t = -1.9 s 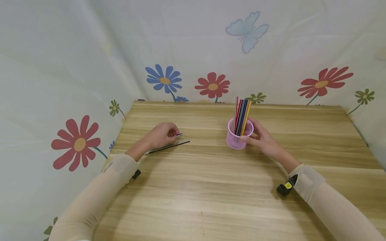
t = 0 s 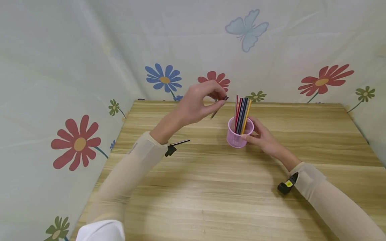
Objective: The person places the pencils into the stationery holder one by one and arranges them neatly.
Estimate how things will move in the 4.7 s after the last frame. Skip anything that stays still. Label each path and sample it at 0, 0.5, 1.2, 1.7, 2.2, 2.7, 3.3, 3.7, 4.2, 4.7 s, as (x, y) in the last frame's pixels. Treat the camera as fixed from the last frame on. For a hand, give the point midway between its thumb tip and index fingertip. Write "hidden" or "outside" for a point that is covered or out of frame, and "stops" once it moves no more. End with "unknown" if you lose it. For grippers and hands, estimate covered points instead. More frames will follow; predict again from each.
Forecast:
dark blue pencil: (220, 107) (231, 101) (236, 105) (236, 110) (237, 114) stops
left hand: (221, 101) (227, 91) (233, 90) (234, 94) (235, 100) (236, 100) (233, 103) (226, 108) (199, 111) (187, 126)

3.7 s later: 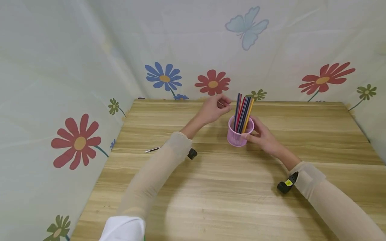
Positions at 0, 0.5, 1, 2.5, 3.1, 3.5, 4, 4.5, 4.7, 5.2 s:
black pencil: (158, 149) (158, 149) (158, 149) (170, 146) (172, 148) (180, 141) (187, 134) (207, 114) (217, 107) (233, 107)
left hand: (226, 106) (198, 110) (187, 125) (182, 141) (184, 143) (190, 136) (199, 120) (216, 95) (221, 89) (231, 88)

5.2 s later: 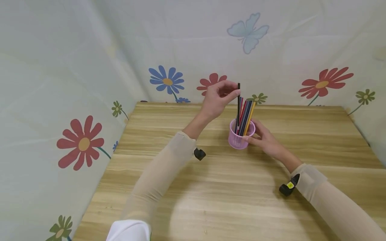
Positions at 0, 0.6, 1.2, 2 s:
black pencil: (239, 105) (242, 114) stops
left hand: (234, 91) (240, 99) (239, 103) (236, 110)

